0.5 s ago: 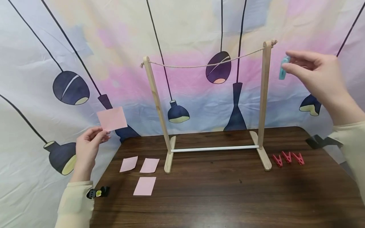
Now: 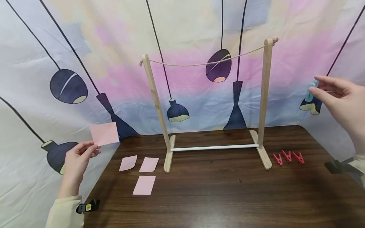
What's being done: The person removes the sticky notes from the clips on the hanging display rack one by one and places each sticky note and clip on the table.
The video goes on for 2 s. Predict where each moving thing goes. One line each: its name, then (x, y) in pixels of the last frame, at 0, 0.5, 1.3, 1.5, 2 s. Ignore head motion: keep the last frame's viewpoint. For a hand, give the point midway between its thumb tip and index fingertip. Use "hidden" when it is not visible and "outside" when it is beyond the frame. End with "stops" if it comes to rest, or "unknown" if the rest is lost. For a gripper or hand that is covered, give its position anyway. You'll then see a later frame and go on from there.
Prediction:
pink sticky note: (104, 134) (110, 149) (117, 165) (117, 168) hidden
light blue clothespin: (311, 91) (319, 112) (316, 140) (314, 142) hidden
left hand: (92, 144) (95, 158) (100, 174) (100, 176) unknown
right hand: (311, 81) (320, 105) (316, 134) (315, 136) unknown

